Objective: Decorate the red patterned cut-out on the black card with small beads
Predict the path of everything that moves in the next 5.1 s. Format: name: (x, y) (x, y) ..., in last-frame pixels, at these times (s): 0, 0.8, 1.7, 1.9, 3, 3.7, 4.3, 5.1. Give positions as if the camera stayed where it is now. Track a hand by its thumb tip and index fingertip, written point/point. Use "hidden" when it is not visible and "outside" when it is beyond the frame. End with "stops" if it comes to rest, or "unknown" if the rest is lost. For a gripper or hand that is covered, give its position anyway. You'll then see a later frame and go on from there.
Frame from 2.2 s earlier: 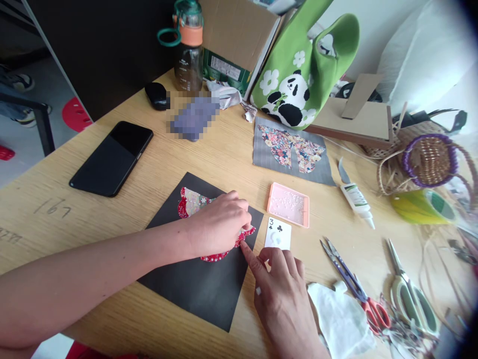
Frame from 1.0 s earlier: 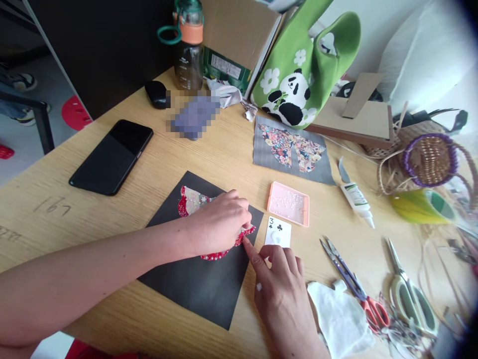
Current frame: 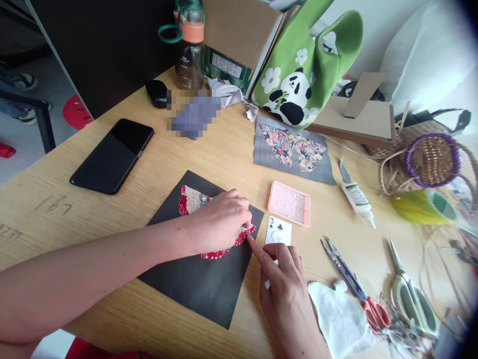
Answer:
white bead picker pencil: (267, 284) (260, 289) (263, 293) (259, 293) (249, 295) (259, 296) (274, 300) (344, 298)
right hand: (273, 271)/(247, 235) (270, 274)/(241, 241) (271, 276)/(240, 245) (271, 277)/(239, 244) (260, 280)/(237, 245) (270, 282)/(244, 244) (275, 279)/(250, 245) (328, 265)/(306, 252)

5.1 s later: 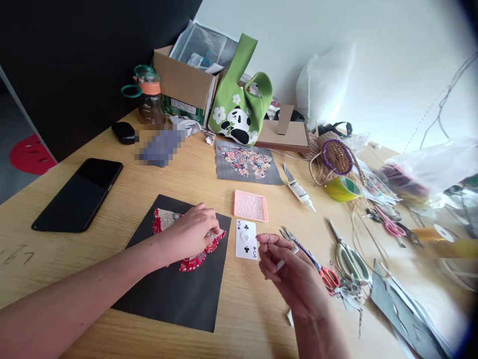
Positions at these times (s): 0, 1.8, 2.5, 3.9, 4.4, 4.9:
white bead picker pencil: (282, 263) hidden (295, 210) (301, 224) (295, 224) (292, 226)

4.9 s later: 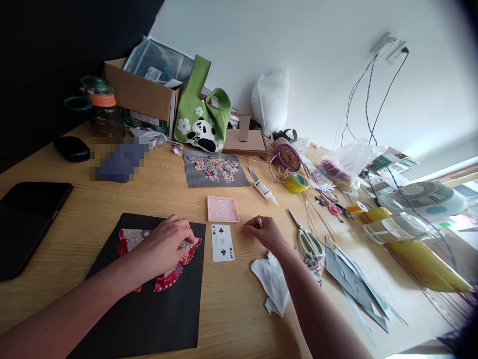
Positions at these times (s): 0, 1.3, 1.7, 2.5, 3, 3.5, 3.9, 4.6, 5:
white bead picker pencil: (260, 222) (250, 210) (232, 210) (234, 209) (238, 206) (241, 204) (239, 204) (242, 200) (231, 200)
right hand: (246, 226)/(246, 231) (238, 215)/(239, 221) (228, 215)/(229, 221) (229, 210)/(228, 217) (229, 209)/(230, 214) (226, 206)/(230, 214) (228, 210)/(226, 212) (246, 183)/(233, 201) (225, 196)/(223, 205)

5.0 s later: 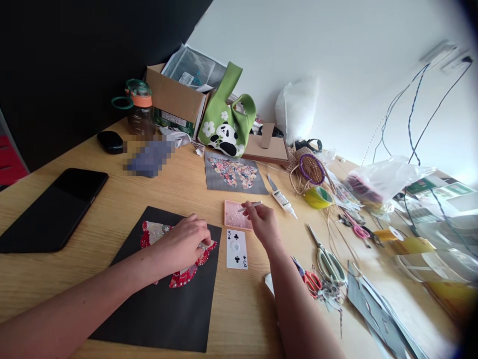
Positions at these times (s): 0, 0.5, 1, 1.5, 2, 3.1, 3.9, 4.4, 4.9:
white bead picker pencil: (251, 206) (250, 209) (249, 209) (251, 208) (245, 224) (222, 252) (256, 241) (253, 243) (252, 243)
right hand: (245, 202)/(241, 211) (245, 205)/(242, 217) (244, 206)/(241, 217) (248, 204)/(243, 214) (239, 218)/(232, 229) (218, 248)/(215, 265) (252, 233)/(247, 243) (249, 235)/(243, 247) (247, 236)/(242, 249)

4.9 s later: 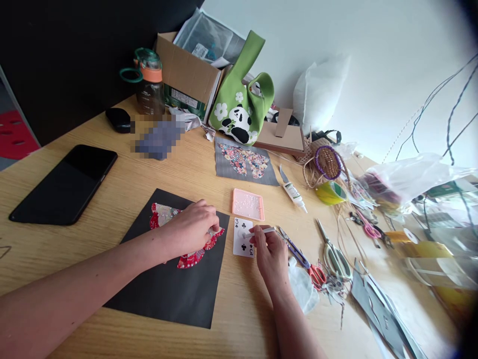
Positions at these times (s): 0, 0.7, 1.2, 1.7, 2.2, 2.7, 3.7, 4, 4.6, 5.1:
white bead picker pencil: (261, 232) (260, 232) (260, 232) (260, 232) (227, 244) (226, 244) (224, 244) (230, 243) (224, 245) (225, 244)
right hand: (256, 225)/(249, 238) (255, 225)/(248, 236) (255, 225)/(248, 235) (253, 227)/(246, 238) (223, 243)/(217, 253) (221, 242)/(216, 252) (220, 242)/(214, 253) (224, 241)/(218, 251) (220, 242)/(215, 253) (220, 242)/(215, 252)

